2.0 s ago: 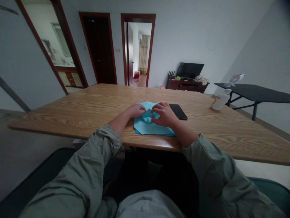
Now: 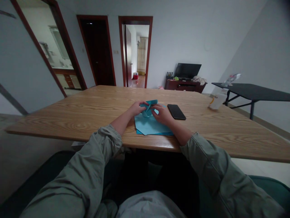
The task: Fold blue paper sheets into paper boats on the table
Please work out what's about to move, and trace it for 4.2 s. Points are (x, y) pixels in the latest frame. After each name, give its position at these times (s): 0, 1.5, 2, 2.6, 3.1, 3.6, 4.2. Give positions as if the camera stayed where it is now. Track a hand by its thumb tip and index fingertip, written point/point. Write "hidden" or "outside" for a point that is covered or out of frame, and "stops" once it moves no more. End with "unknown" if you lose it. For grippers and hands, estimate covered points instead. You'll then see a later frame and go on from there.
light blue paper boat: (149, 109) (151, 110) (152, 111) (152, 112) (153, 112) stops
left hand: (146, 109)/(149, 105) (152, 112)/(149, 97) (152, 112)/(156, 99) (151, 113)/(154, 109) stops

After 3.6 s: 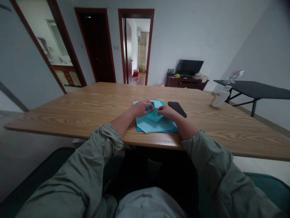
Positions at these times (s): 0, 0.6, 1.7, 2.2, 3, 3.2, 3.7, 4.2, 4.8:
light blue paper boat: (155, 111) (155, 110) (155, 110) (155, 110) (154, 108) (148, 106) (147, 108) stops
left hand: (153, 111)/(153, 109) (153, 110)/(154, 108) (152, 110)/(153, 108) (153, 110)/(153, 109) (150, 106)/(149, 105) (145, 103)/(144, 103) (145, 108)/(145, 108) stops
right hand: (157, 113)/(157, 114) (157, 112)/(157, 114) (155, 112)/(156, 112) (155, 111)/(156, 111) (158, 103)/(158, 103) (152, 107)/(152, 104) (148, 115)/(149, 114) (149, 113)/(149, 114) (146, 115)/(149, 115)

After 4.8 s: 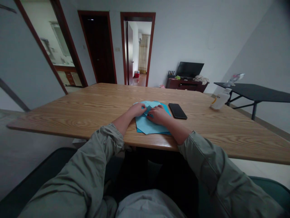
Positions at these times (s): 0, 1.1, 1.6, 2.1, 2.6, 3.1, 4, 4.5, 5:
left hand: (147, 109)/(146, 110) (146, 109)/(145, 110) (148, 110)/(146, 111) (147, 110)/(146, 111) (146, 112)/(145, 105) (146, 114)/(146, 108) (145, 109)/(139, 111) (145, 109)/(142, 110) (144, 110)/(143, 109)
right hand: (147, 117)/(149, 116) (149, 114)/(150, 115) (149, 115)/(149, 115) (149, 113)/(150, 111) (154, 114)/(156, 108) (153, 117)/(155, 109) (155, 108)/(161, 113) (153, 114)/(156, 113) (152, 115)/(157, 114)

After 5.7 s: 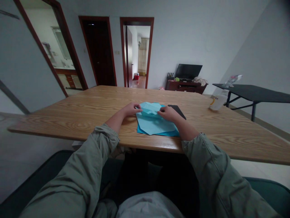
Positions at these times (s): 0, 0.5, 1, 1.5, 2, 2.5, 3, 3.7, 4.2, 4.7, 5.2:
light blue paper boat: (150, 110) (149, 108) (153, 105) (155, 101) (154, 100) (154, 100) (156, 98) (152, 99) (151, 100) (153, 102) (153, 99)
left hand: (143, 111)/(140, 111) (144, 103)/(141, 102) (152, 104)/(148, 100) (151, 106)/(149, 98) (149, 105)/(149, 98) (150, 104)/(152, 97) (153, 106)/(153, 93) (153, 106)/(151, 91) (152, 101)/(152, 91) (150, 102)/(154, 93) (149, 104)/(149, 100)
right hand: (158, 112)/(161, 115) (152, 116)/(152, 101) (154, 108)/(157, 97) (156, 106)/(166, 93) (155, 107)/(160, 96) (153, 107)/(153, 100) (153, 107)/(155, 98) (154, 107)/(155, 94) (154, 104)/(154, 92) (156, 104)/(156, 95) (155, 105)/(159, 101)

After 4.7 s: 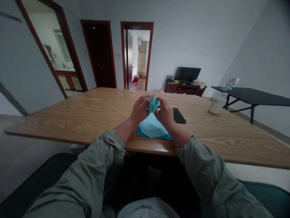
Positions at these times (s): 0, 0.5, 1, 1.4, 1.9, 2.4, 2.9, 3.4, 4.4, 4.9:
light blue paper boat: (153, 105) (154, 103) (154, 104) (155, 104) (153, 105) (154, 104) (156, 102) (152, 99) (123, 101) (120, 102)
left hand: (150, 105)/(154, 96) (149, 107)/(149, 103) (147, 107)/(149, 104) (149, 108)/(150, 106) (145, 107)/(148, 105) (145, 106)/(148, 103) (153, 109)/(150, 95) (145, 105)/(144, 103) (114, 102)/(114, 101) (113, 104)/(112, 99)
right hand: (156, 107)/(156, 98) (155, 108)/(159, 104) (157, 109)/(159, 104) (157, 106)/(159, 104) (160, 107)/(159, 105) (161, 107)/(160, 105) (162, 106)/(163, 103) (157, 109)/(159, 97) (157, 111)/(158, 103) (152, 114)/(153, 112)

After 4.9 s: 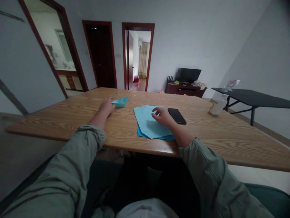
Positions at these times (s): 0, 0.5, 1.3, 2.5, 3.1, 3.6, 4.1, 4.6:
left hand: (114, 104)/(113, 99) (142, 113)/(140, 109) (141, 106)/(138, 103) unknown
right hand: (152, 114)/(153, 113) (152, 118)/(154, 119) (153, 116)/(154, 117) (167, 113)/(163, 111) (162, 112)/(160, 108) (152, 125)/(150, 117) (158, 119)/(156, 118) (164, 118)/(162, 116)

